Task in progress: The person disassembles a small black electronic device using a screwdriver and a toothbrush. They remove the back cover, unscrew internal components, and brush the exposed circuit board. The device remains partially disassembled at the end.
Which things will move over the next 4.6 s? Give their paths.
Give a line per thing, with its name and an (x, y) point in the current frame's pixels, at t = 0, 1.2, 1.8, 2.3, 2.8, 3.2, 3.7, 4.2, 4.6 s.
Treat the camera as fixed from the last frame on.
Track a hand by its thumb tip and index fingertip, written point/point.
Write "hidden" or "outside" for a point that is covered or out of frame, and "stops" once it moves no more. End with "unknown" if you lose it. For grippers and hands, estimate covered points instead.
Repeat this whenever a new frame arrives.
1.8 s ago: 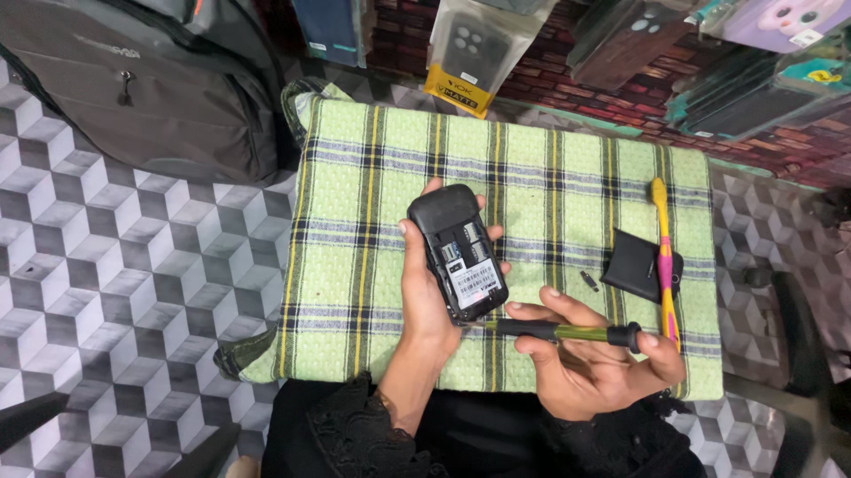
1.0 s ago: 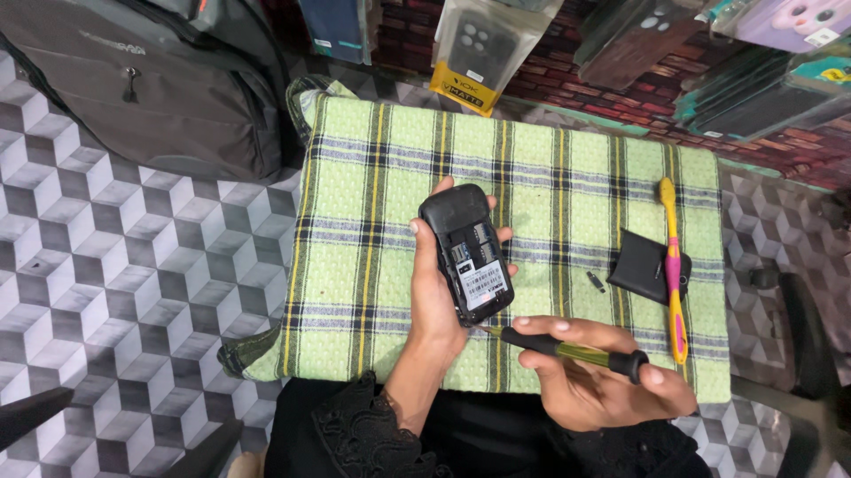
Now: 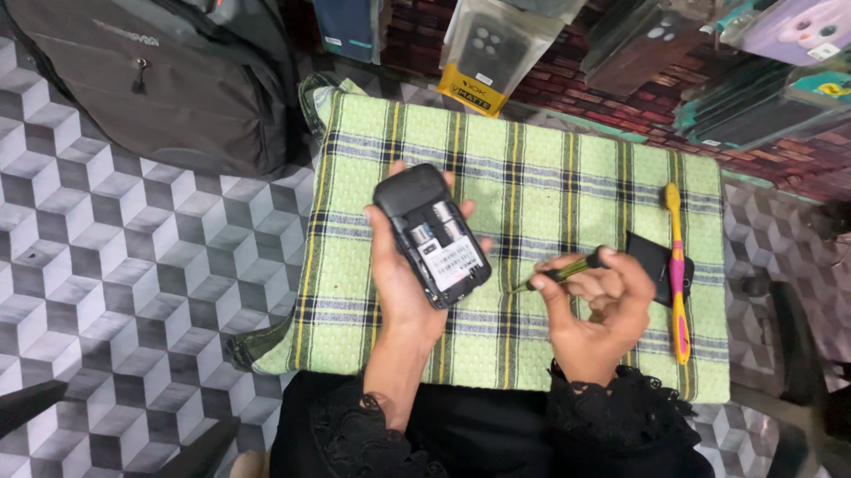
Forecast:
small black phone body with blue circuit board: (432, 235) (487, 259) (477, 253) (477, 254) (476, 251) (477, 251) (476, 247) (477, 248) (487, 252)
green and black screwdriver: (561, 272) (597, 272) (597, 280) (604, 278) (603, 284) (557, 291) (596, 272) (590, 291) (585, 306)
black phone rear housing with white label: (432, 235) (487, 259) (477, 253) (477, 254) (476, 251) (477, 251) (476, 247) (477, 248) (488, 252)
left hand: (364, 208)/(404, 162) (444, 213)/(484, 186) (428, 213)/(468, 182) (426, 212)/(468, 183) (425, 211)/(468, 179) (424, 210)/(467, 175) (426, 206)/(469, 172) (428, 206)/(470, 173) (442, 207)/(485, 177)
right hand: (540, 277)/(603, 250) (563, 270)/(645, 269) (565, 276)/(654, 279) (568, 273)/(657, 283) (576, 286)/(603, 249) (527, 276)/(532, 271) (575, 270)/(574, 259) (602, 296)/(641, 248) (602, 303)/(664, 282)

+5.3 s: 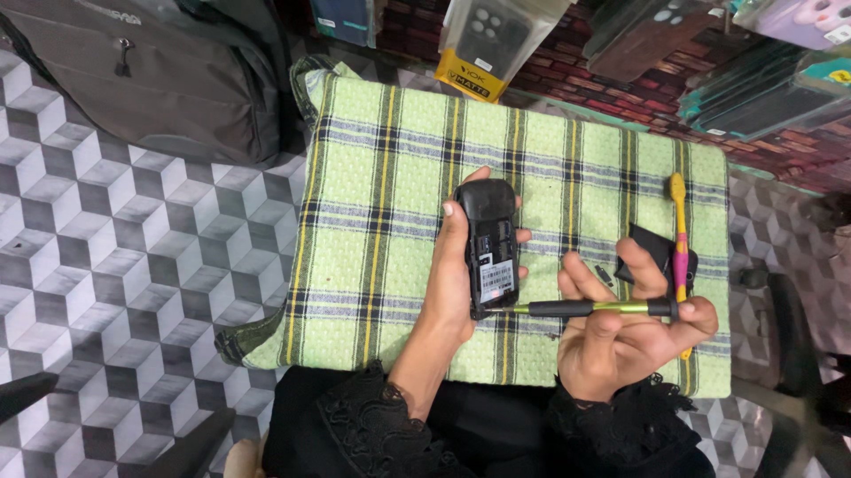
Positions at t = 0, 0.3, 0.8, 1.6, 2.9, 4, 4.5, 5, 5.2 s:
green and black screwdriver: (588, 308) (630, 297) (626, 256) (656, 274) (602, 282) (574, 321) (574, 323) (595, 318) (630, 304)
left hand: (445, 200)/(487, 171) (443, 199)/(484, 169) (464, 203)/(514, 190) (487, 207)/(508, 190) (482, 208)/(503, 191) (499, 250)/(497, 189) stops
right hand: (605, 307)/(670, 299) (660, 287)/(724, 293) (621, 242)/(655, 230) (581, 257)/(588, 256) (548, 297)/(713, 268) (509, 345)/(678, 337) (548, 322)/(663, 316) (579, 323)/(699, 313) (617, 305)/(747, 311)

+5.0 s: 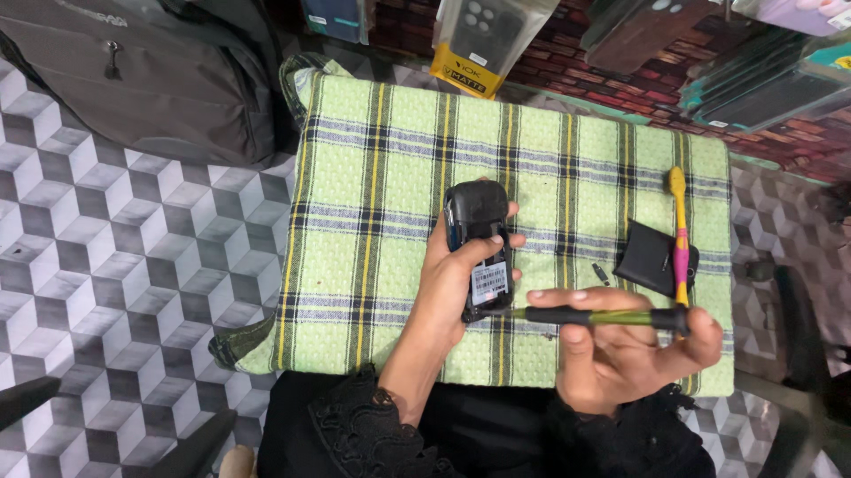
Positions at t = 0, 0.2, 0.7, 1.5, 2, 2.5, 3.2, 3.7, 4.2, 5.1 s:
small black phone body with blue circuit board: (480, 251) (481, 251) (480, 251) (481, 250) (479, 250) (475, 247) (473, 244) (473, 245) (473, 246) (498, 252)
green and black screwdriver: (592, 317) (627, 302) (650, 244) (626, 246) (643, 278) (677, 255) (703, 246) (693, 229) (665, 210) (642, 260)
black phone rear housing with white label: (483, 251) (483, 251) (483, 251) (485, 250) (483, 250) (479, 247) (477, 244) (477, 244) (477, 246) (501, 252)
left hand: (496, 242)/(489, 186) (496, 242)/(489, 189) (500, 234)/(490, 189) (500, 231)/(492, 190) (499, 228)/(490, 188) (492, 222)/(484, 187) (488, 212)/(485, 187) (487, 212)/(484, 188) (487, 212)/(484, 188) (508, 230)/(511, 233)
right hand: (576, 322)/(698, 311) (614, 302)/(748, 308) (629, 242)/(716, 246) (598, 245)/(683, 229) (588, 239)/(576, 249) (613, 238)/(614, 229) (636, 234)/(627, 237) (596, 246)/(623, 239) (583, 242)/(614, 240) (586, 271)/(600, 251)

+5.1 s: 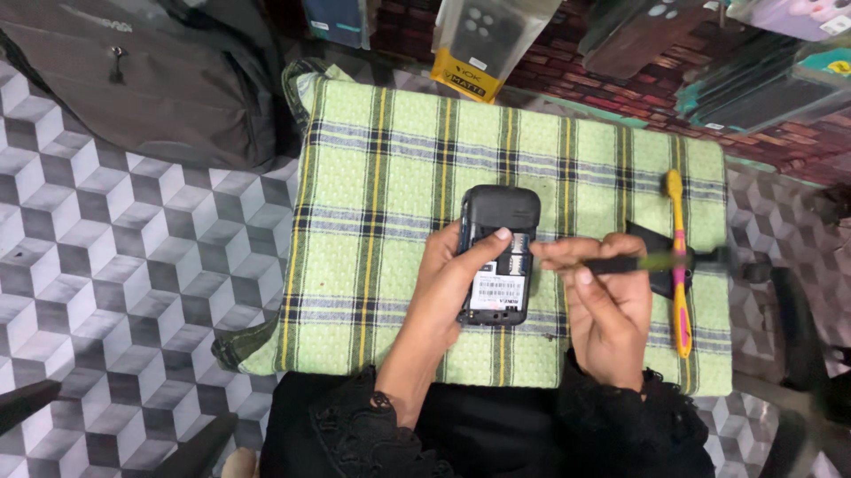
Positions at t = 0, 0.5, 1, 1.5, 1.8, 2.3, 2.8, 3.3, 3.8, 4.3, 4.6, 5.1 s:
small black phone body with blue circuit board: (497, 255) (505, 261) (508, 257) (517, 258) (517, 257) (508, 252) (493, 240) (508, 232) (507, 225) (488, 223) (497, 234) (508, 245)
green and black screwdriver: (638, 263) (659, 272) (655, 268) (595, 271) (595, 278) (592, 292) (593, 296) (614, 301) (620, 295) (551, 331) (530, 322) (527, 319)
black phone rear housing with white label: (500, 255) (507, 261) (510, 257) (520, 258) (521, 257) (509, 252) (493, 240) (508, 232) (507, 225) (488, 223) (499, 235) (512, 245)
left hand: (507, 233)/(509, 236) (502, 226)/(511, 214) (488, 219)/(514, 215) (486, 216)/(522, 226) (492, 219)/(525, 228) (486, 217)/(513, 217) (463, 211)/(491, 206) (494, 243)/(488, 192) (499, 238)/(483, 177) (482, 232)/(468, 179) (501, 250)/(485, 187) (504, 262)/(501, 199)
right hand: (583, 274)/(597, 254) (636, 277)/(631, 241) (608, 265)/(626, 261) (537, 254)/(573, 276) (543, 253)/(568, 278) (538, 258)/(568, 296) (524, 274)/(569, 307) (551, 261)/(580, 300) (543, 275)/(588, 306) (497, 302)/(547, 317) (500, 299)/(524, 303) (512, 316)/(520, 305)

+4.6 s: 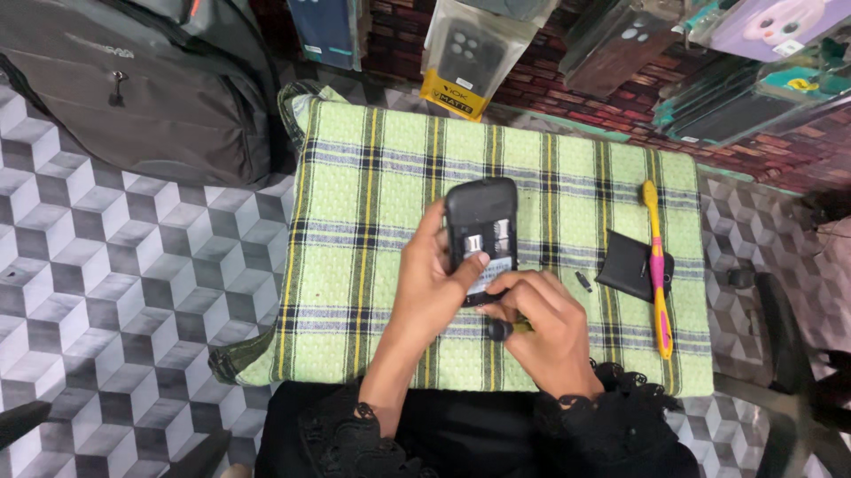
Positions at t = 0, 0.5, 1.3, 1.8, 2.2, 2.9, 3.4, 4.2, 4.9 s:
small black phone body with blue circuit board: (483, 242) (493, 252) (506, 265) (510, 277) (511, 268) (490, 248) (489, 246) (479, 245) (500, 298)
green and black screwdriver: (516, 325) (513, 322) (538, 280) (555, 284) (623, 302) (588, 356) (530, 349) (526, 330) (568, 301)
black phone rear housing with white label: (484, 242) (497, 252) (511, 265) (515, 277) (515, 268) (494, 248) (493, 246) (481, 245) (504, 298)
left hand: (487, 256)/(471, 197) (489, 268)/(485, 207) (496, 284)/(504, 219) (526, 304)/(525, 219) (523, 303)/(532, 213) (491, 275)/(499, 184) (491, 271)/(498, 182) (496, 263)/(487, 193) (480, 246)/(527, 262)
right hand: (487, 304)/(510, 307) (499, 320)/(506, 309) (545, 271)/(529, 216) (526, 247)/(545, 216) (643, 286)/(601, 254) (570, 329)/(590, 316) (506, 326)/(503, 308) (514, 291)/(512, 283) (510, 281)/(552, 269)

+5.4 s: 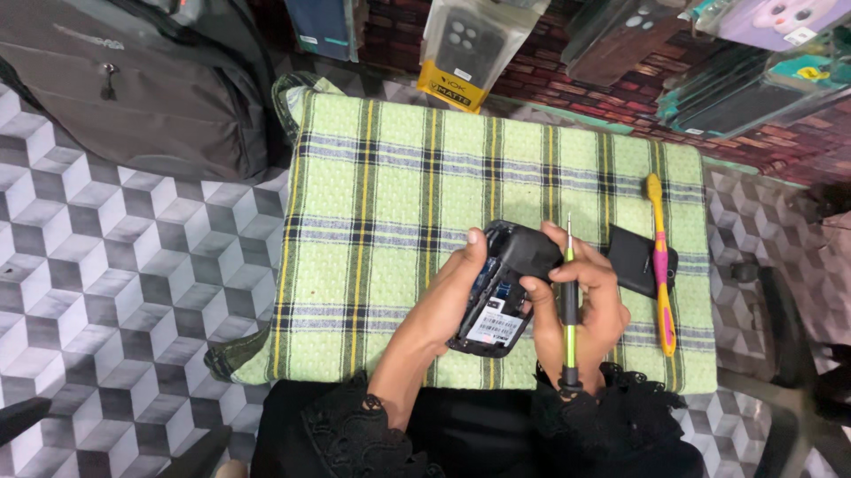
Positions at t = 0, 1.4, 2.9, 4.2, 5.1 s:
small black phone body with blue circuit board: (495, 288) (475, 262) (474, 270) (479, 285) (495, 299)
green and black screwdriver: (570, 308) (672, 289) (663, 292) (611, 290) (616, 291)
black phone rear housing with white label: (508, 292) (636, 273) (625, 295) (652, 314) (652, 314)
left hand: (473, 224)/(528, 256) (479, 235)/(488, 223) (487, 242)/(492, 219) (491, 256)/(480, 232) (512, 270)/(503, 242)
right hand: (523, 272)/(557, 269) (667, 254)/(689, 247) (637, 273)/(641, 252) (561, 252)/(581, 259) (599, 278)/(709, 307)

